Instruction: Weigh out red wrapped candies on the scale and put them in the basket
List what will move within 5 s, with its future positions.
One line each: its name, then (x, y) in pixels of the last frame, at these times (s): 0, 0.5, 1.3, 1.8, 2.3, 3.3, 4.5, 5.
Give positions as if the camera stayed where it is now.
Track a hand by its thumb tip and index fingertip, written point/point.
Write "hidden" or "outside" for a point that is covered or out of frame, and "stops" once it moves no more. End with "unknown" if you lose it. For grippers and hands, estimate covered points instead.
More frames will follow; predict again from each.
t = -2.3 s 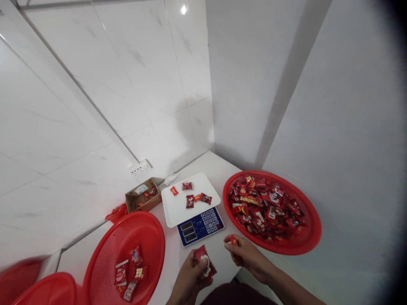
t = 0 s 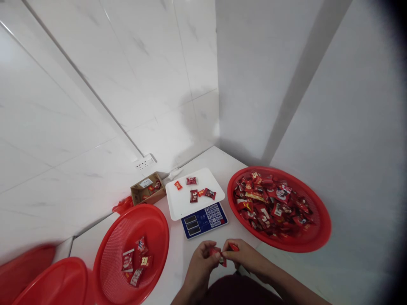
red plastic basket: (55, 286) (55, 286) (55, 286) (55, 286) (55, 286) (55, 286) (55, 286) (74, 284)
small red candy: (219, 256) (217, 247) (218, 251) (220, 253) (219, 252) (187, 210) (182, 193) (182, 193)
dark red packet with white label: hidden hidden hidden hidden hidden (239, 250) (250, 242) (249, 240)
small orange-red candy: (233, 247) (232, 242) (233, 244) (233, 245) (232, 248) (235, 234) (246, 225) (245, 222)
left hand: (221, 252)/(215, 244) (214, 242)/(213, 251) (216, 243)/(218, 257) (218, 249)/(218, 261) (217, 248)/(217, 260) (188, 209)/(187, 211) (140, 253)/(128, 247) (118, 266)/(118, 264)
right hand: (223, 254)/(225, 256) (220, 247)/(224, 250) (221, 249)/(226, 252) (221, 251)/(225, 254) (219, 254)/(224, 257) (225, 232)/(223, 231) (235, 224)/(236, 224) (233, 222)/(234, 222)

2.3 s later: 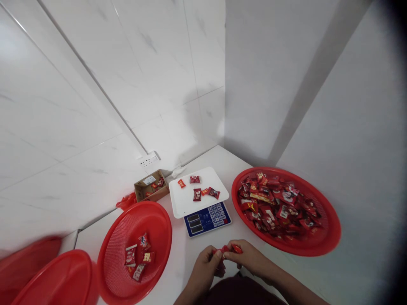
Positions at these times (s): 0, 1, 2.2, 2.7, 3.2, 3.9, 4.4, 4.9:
red plastic basket: (58, 281) (58, 281) (58, 281) (79, 277) (139, 252) (143, 237) stops
small orange candy: (182, 183) (182, 183) (182, 183) (182, 183) (182, 183) (181, 182) (168, 208) (153, 237)
small red candy: (223, 252) (191, 208) (185, 191) (185, 191) (185, 191) (185, 189) (174, 217) (161, 251)
dark red packet with white label: hidden (243, 251) (255, 244) (254, 241) hidden hidden hidden hidden
small orange-red candy: (237, 248) (240, 235) (251, 226) (250, 223) (261, 212) (253, 216) stops
left hand: (221, 248)/(221, 260) (192, 208)/(190, 210) (143, 249)/(132, 242) (122, 261)/(121, 259) (175, 254)/(169, 242) (189, 191)/(184, 181) (174, 195)/(176, 193) (194, 202)/(187, 193)
right hand: (223, 254)/(228, 258) (229, 232)/(227, 231) (240, 224)/(240, 225) (238, 222)/(239, 222) (248, 209)/(250, 210) (243, 212)/(243, 212) stops

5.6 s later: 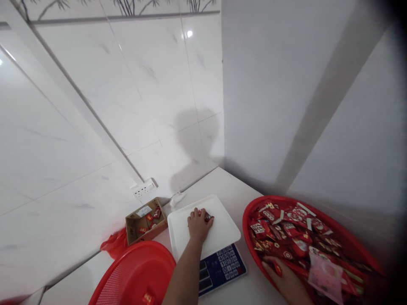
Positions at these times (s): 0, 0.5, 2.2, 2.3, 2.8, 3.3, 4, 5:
dark red wrapped candy: (200, 212) (190, 215) hidden hidden hidden hidden hidden hidden
dark red wrapped candy: (203, 216) (189, 217) hidden hidden hidden hidden hidden hidden
dark red and orange candies: (209, 217) (193, 215) hidden hidden hidden hidden hidden hidden
pink packet: (326, 276) (326, 276) hidden (264, 279) (229, 263) (205, 215) stops
red candy with white dots: hidden hidden hidden hidden (222, 289) outside (195, 238) (188, 240)
red and white candy: hidden hidden hidden hidden (210, 260) (217, 276) (201, 233) (201, 233)
left hand: (212, 218)/(205, 211) (194, 214)/(190, 212) outside/(267, 278) (280, 303)/(263, 267) (215, 275)/(217, 269) (220, 290)/(219, 290) (191, 230)/(184, 226) (243, 293)/(240, 278)

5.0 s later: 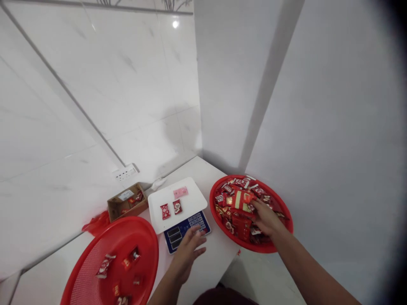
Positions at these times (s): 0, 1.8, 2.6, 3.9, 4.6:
red packet with gold stripes: (242, 201) (191, 207) (188, 204) stops
small orange candy: hidden (173, 230) (178, 261) (170, 240) (174, 215)
red and gold candy packet: hidden (176, 226) (184, 259) (202, 252) (202, 263)
left hand: (197, 231)/(199, 227) (175, 224)/(174, 221) (186, 260)/(184, 256) (175, 238)/(171, 235) (201, 264)/(203, 265)
right hand: (246, 199)/(244, 197) (191, 205)/(190, 204) (190, 242)/(190, 241) (202, 249)/(209, 257) (204, 253)/(204, 259)

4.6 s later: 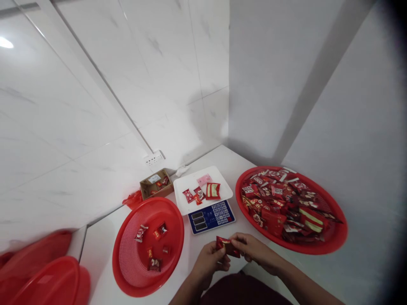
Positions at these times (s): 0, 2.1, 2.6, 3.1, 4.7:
red plastic basket: (50, 285) (50, 285) hidden hidden (153, 237)
right hand: (230, 238)/(230, 244) (246, 203)/(242, 197) (240, 205)/(235, 199) (240, 210)/(235, 205) (202, 198)/(196, 195)

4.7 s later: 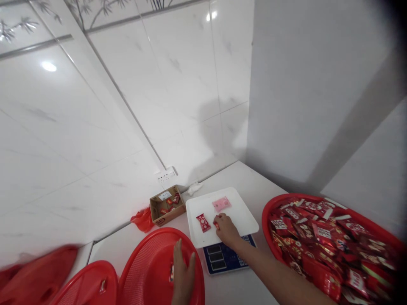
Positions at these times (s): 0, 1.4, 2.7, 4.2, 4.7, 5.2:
pink packet: (221, 204) (192, 268) outside stops
red packet with gold stripes: (380, 281) (380, 281) (380, 281) (398, 288) (274, 257) (229, 214)
bunch of red candy packets: hidden hidden (301, 254) (243, 302) outside (222, 300)
right hand: (220, 228)/(213, 223) (199, 273)/(192, 254) (305, 256)/(296, 248) outside/(394, 273) (285, 250)/(278, 247) (251, 290)/(243, 279)

